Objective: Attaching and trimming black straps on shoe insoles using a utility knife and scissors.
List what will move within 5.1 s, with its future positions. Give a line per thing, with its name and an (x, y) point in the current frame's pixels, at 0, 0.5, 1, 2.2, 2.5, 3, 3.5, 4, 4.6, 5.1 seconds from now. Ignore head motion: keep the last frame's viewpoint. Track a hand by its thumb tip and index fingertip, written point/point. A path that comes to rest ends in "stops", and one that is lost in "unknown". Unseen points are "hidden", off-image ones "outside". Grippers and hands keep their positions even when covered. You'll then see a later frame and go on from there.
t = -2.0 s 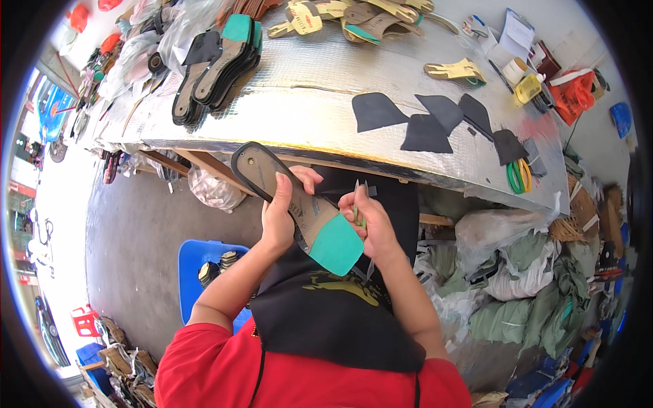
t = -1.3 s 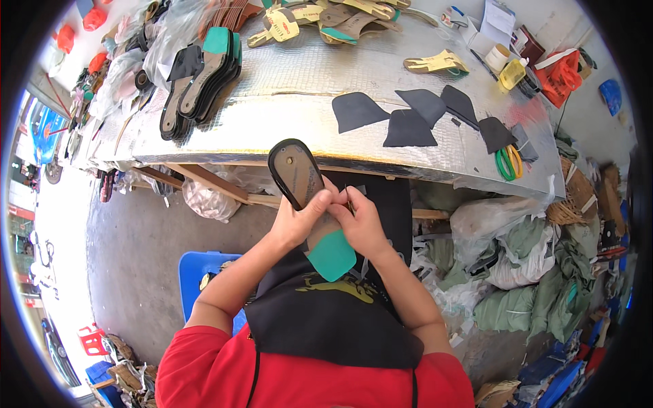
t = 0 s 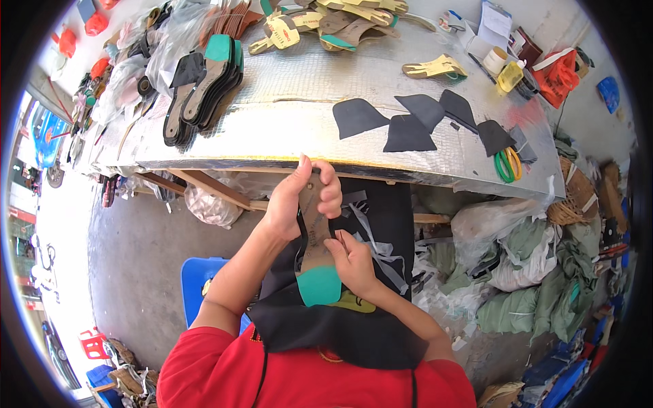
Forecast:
green-toed insole with black edging: (317, 243) (347, 185) (350, 178) (179, 88) (177, 98) stops
green-toed insole with printed numbers: (435, 68) (435, 68) (435, 68) (435, 68) (435, 68) (435, 68) (435, 68) (441, 66) (421, 81) (379, 187)
small green thread snips: (343, 243) hidden hidden (394, 197) (384, 204) (373, 203) (395, 225) (492, 229) (456, 214) (417, 198)
black edging strap: (353, 198) (353, 198) (353, 198) (353, 198) (353, 198) (350, 198) (404, 174) (499, 203) (480, 156) (430, 164)
left hand: (303, 154)/(331, 177) (249, 124)/(321, 119) (340, 171)/(364, 178) (182, 102)/(168, 96) (238, 147)/(237, 137) (340, 208)/(337, 199) (383, 174)/(383, 173) (441, 77)/(435, 56) (427, 75)/(422, 67) (391, 157)/(409, 152)
right hand: (328, 240)/(332, 242) (377, 200)/(374, 183) (364, 214)/(381, 174) (383, 197)/(375, 201) (371, 203)/(370, 204) (365, 205)/(364, 206) (389, 192)/(382, 180) (498, 214)/(492, 205) (463, 170)/(459, 163) (405, 186)/(413, 169)

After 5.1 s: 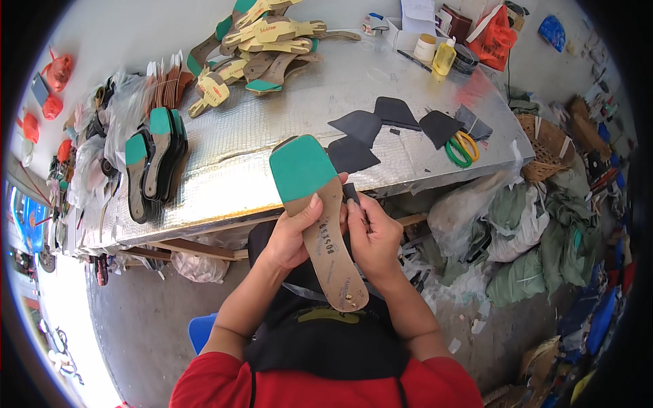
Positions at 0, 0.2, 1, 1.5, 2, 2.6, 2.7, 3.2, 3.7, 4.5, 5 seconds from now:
green-toed insole with printed numbers: (321, 222) (319, 228) (323, 227) (323, 219) (311, 226) (330, 231) (322, 226) (284, 201) (246, 188) (292, 257) (308, 249)
small green thread snips: (365, 219) (361, 222) hidden hidden (343, 262) (359, 221) (360, 225) (326, 279) (327, 270) (330, 254) (337, 251)
black edging strap: (351, 194) (347, 195) (341, 211) (343, 208) (335, 211) (346, 212) (337, 218) (309, 231) (296, 213) (320, 208) (310, 178)
left hand: (320, 195)/(344, 179) (315, 202)/(338, 184) (315, 204)/(329, 193) (322, 218)/(337, 213) (328, 226)/(331, 229) (338, 243)/(345, 241) (330, 235)/(337, 232) (289, 196)/(300, 203) (243, 172)/(268, 171) (305, 230)/(308, 233) (310, 209)/(315, 212)
right hand: (351, 212)/(354, 193) (347, 215)/(348, 195) (342, 228)/(338, 238) (338, 223)/(335, 231) (351, 216)/(341, 211) (334, 217)/(338, 219) (336, 225)/(337, 227) (334, 273)/(331, 260) (295, 257)/(296, 265) (331, 247)/(330, 233) (320, 227)/(321, 226)

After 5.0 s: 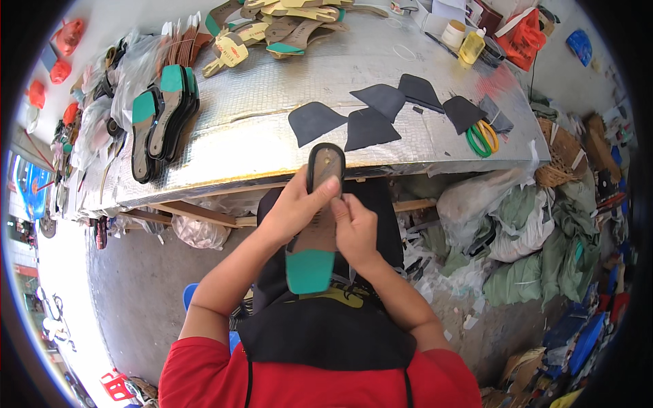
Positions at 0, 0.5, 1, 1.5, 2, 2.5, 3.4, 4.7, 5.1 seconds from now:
green-toed insole with printed numbers: (318, 219) (309, 204) (308, 201) (297, 210) (290, 213) (295, 221) (299, 221) (304, 227) (297, 227)
small green thread snips: (349, 224) (355, 222) (359, 213) (367, 213) (350, 211) (333, 208) (341, 211) (339, 213) (359, 204)
black edging strap: (326, 146) (292, 132) (274, 116) (245, 131) (235, 157) (237, 160) (236, 159) (250, 171) (233, 163)
left hand: (326, 177)/(330, 181) (306, 162)/(321, 168) (308, 167)/(322, 169) (283, 171)/(318, 195) (253, 169)/(286, 185) (259, 179)/(296, 201) (269, 183)/(308, 207) (268, 184)/(305, 207) (269, 192)/(309, 214)
right hand: (333, 198)/(333, 197) (339, 218)/(336, 226) (344, 215)/(339, 224) (344, 212)/(341, 215) (348, 203)/(327, 208) (337, 204)/(331, 216) (348, 202)/(335, 217) (343, 219)/(339, 223) (343, 205)/(338, 211)

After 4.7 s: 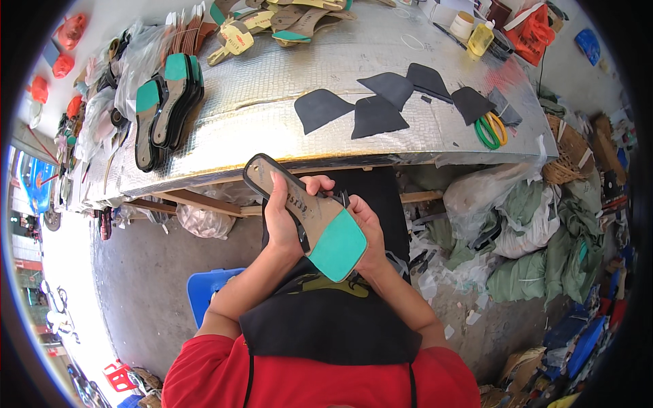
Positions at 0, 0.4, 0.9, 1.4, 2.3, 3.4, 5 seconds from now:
green-toed insole with printed numbers: (309, 215) (302, 214) (308, 214) (312, 221) (317, 233) (351, 208) (202, 119)
small green thread snips: (345, 201) (365, 193) hidden hidden hidden (408, 186) (361, 188)
black edging strap: (254, 157) (237, 149) (276, 151) (300, 150) (317, 169) (325, 259) (201, 142)
left hand: (273, 171)/(310, 195) (274, 178)/(315, 201) (315, 199)/(329, 207) (332, 206)/(325, 208) (294, 158)/(317, 180) (342, 206)/(364, 211) (207, 163)/(201, 149)
right hand: (350, 207)/(345, 211) (349, 193)/(344, 199) (336, 209)/(345, 216) (342, 208)/(342, 214) (329, 239)/(332, 243) (394, 183)/(403, 157) (359, 158)/(339, 168)

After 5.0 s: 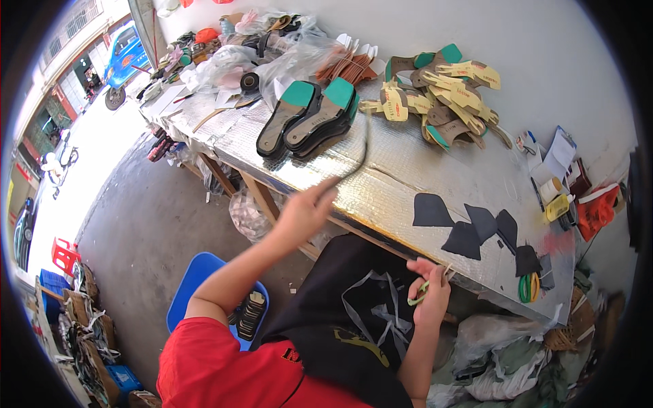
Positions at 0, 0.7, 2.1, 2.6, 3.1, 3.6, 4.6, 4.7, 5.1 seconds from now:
green-toed insole with printed numbers: (359, 163) (290, 118) hidden hidden hidden hidden hidden hidden hidden
small green thread snips: (428, 287) (423, 309) hidden (442, 356) hidden hidden outside outside (471, 369)
black edging strap: (342, 177) (265, 148) hidden hidden hidden hidden hidden hidden hidden
bundle of black straps: (475, 369) (475, 369) (475, 369) (475, 369) (475, 369) (468, 371) (502, 377) (504, 367) (439, 326)
left hand: (334, 197)/(332, 180) (301, 170)/(298, 157) (366, 306)/(371, 303) (365, 306)/(368, 305) (354, 303)/(349, 299) (357, 308)/(358, 306) (432, 381)/(468, 357) (420, 383)/(446, 368) (385, 285)/(375, 312)
right hand: (441, 265)/(421, 264) (415, 303)/(410, 303) (367, 402)/(366, 406) (444, 353)/(439, 352) (431, 334)/(429, 332) (439, 377)/(437, 377) outside/(540, 400) (543, 405)/(543, 389) (478, 355)/(479, 338)

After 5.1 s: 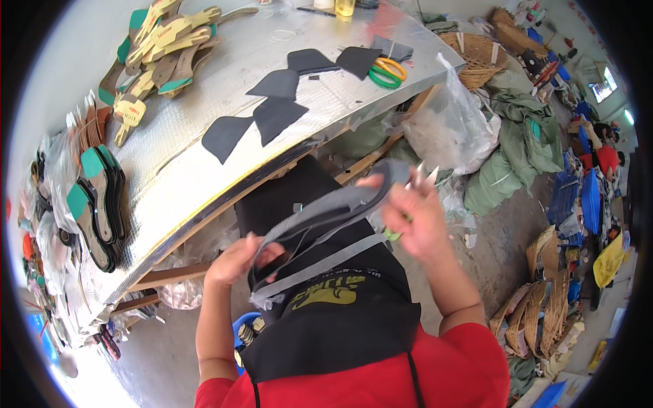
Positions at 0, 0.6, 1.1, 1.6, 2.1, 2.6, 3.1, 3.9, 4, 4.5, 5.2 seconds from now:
small green thread snips: (410, 202) hidden hidden (520, 216) hidden hidden hidden hidden hidden hidden hidden
bundle of black straps: (326, 209) (306, 233) (368, 159) (388, 22) (517, 106) (518, 76) (415, 35) (403, 34) stops
black strap with gray backing: hidden hidden hidden (475, 236) (432, 217) (394, 235) (402, 185) (377, 162) (378, 161) (364, 174) (345, 208)
left hand: (254, 235)/(286, 253) (325, 171)/(326, 157) (398, 121)/(405, 101) unknown
right hand: (398, 185)/(378, 171) (334, 310)/(332, 301) (404, 156)/(418, 118) (526, 193)/(523, 188) (435, 226)/(433, 217) (394, 244)/(391, 237) (405, 196)/(401, 182) (387, 170)/(388, 156) (388, 166)/(390, 153) (387, 188)/(379, 179) (385, 251)/(385, 249)

